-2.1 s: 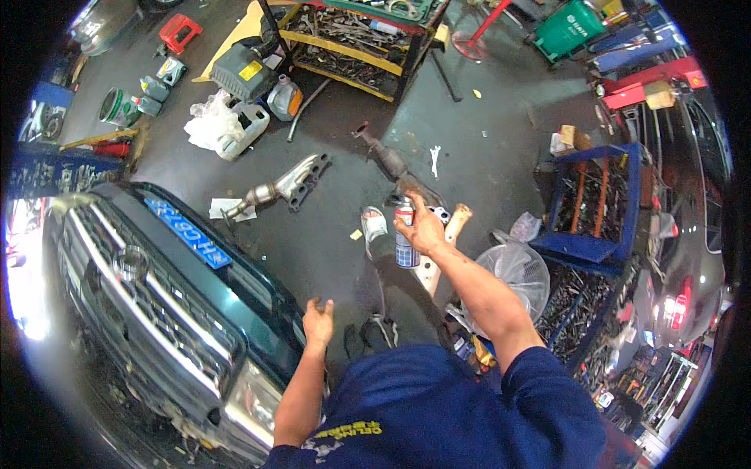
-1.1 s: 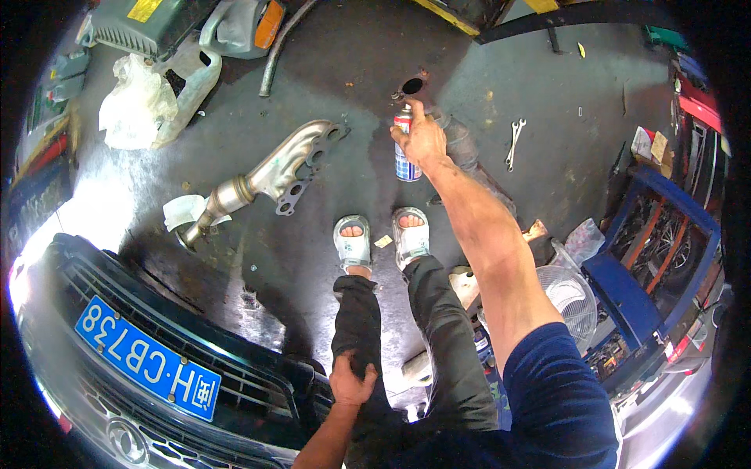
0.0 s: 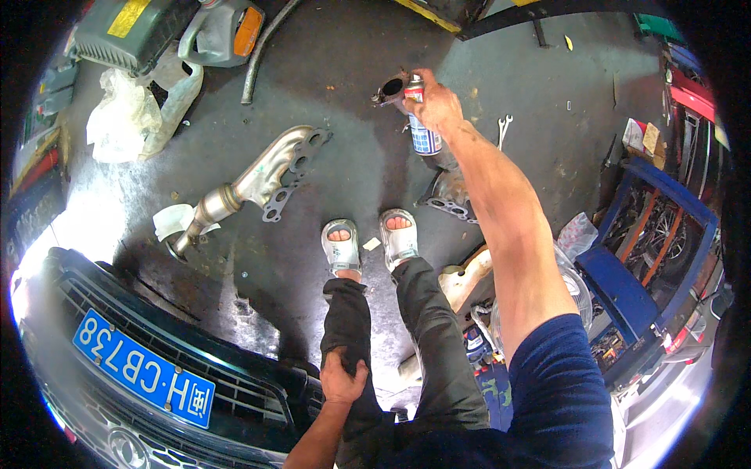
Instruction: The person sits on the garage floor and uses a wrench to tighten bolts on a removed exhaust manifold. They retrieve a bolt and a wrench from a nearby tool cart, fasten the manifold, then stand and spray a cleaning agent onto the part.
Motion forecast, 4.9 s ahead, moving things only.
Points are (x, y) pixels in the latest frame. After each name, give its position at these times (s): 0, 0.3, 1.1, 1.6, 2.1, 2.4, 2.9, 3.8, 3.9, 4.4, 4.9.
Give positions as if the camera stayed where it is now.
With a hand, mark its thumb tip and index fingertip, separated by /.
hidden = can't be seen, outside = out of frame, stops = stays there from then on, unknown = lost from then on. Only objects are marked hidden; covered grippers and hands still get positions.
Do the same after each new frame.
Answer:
blue and white aerosol spray can with red top: (422, 120) (425, 119) (427, 115) (426, 121) (478, 118) (519, 89) (519, 89) (519, 89) (519, 89) (519, 89) hidden
left hand: (362, 363)/(342, 350) (363, 362)/(344, 349) (363, 361)/(344, 348) (364, 361)/(344, 347) (362, 356)/(344, 342) (361, 351)/(344, 334) (373, 339)/(348, 314) outside outside (524, 431)/(504, 440) (462, 454)/(451, 455)
right hand: (407, 102)/(418, 74) (409, 102)/(418, 75) (415, 106)/(416, 77) (416, 111)/(419, 81) (479, 118)/(510, 91) (508, 130)/(548, 124) (449, 352)/(454, 344) (479, 458)/(474, 449) (449, 465)/(444, 456) outside/(402, 463) outside

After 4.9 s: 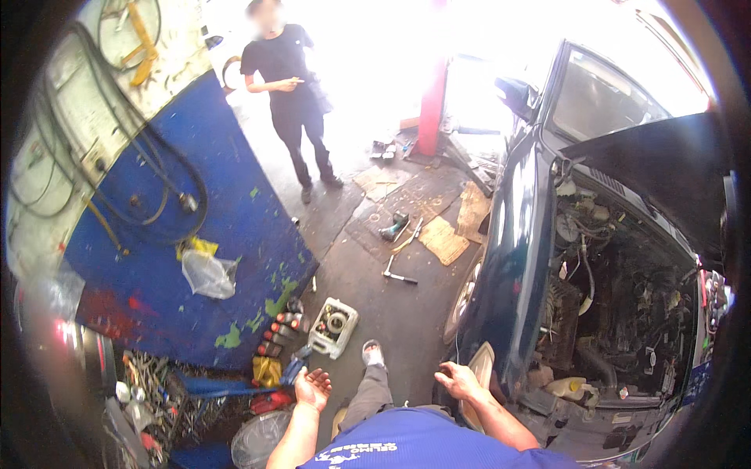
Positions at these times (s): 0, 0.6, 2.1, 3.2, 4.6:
left hand: (302, 368)/(318, 371) (296, 275)/(309, 281) (276, 186)/(284, 186) (248, 188)/(254, 187) (226, 150)/(229, 154)
right hand: (436, 376)/(442, 366) (439, 304)/(449, 302) (395, 182)/(398, 186) (347, 154)/(350, 158) (311, 152)/(315, 156)

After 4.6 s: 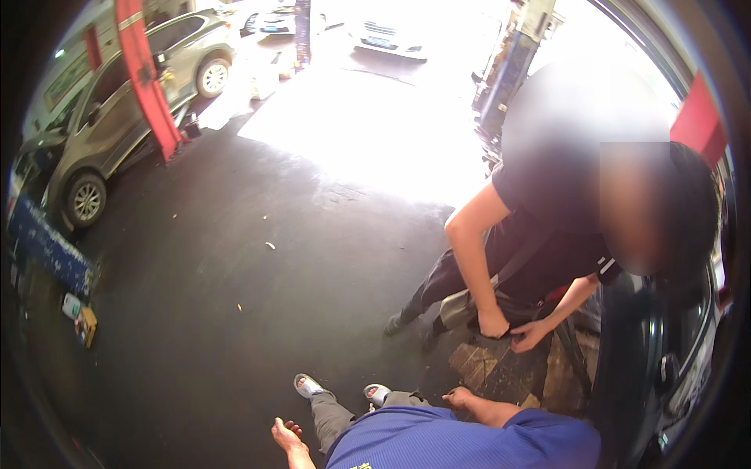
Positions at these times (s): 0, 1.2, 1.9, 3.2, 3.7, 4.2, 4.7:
left hand: (274, 417)/(280, 418) (188, 307)/(195, 314) (197, 253)/(200, 260) (188, 247)/(190, 253) (191, 256)/(194, 261) (188, 261)/(191, 266) (187, 254)/(190, 259)
right hand: (442, 396)/(447, 400) (326, 315)/(333, 319) (313, 350)/(314, 359) (316, 314)/(321, 319) (322, 312)/(328, 320) (314, 293)/(320, 299) (308, 302)/(310, 308)

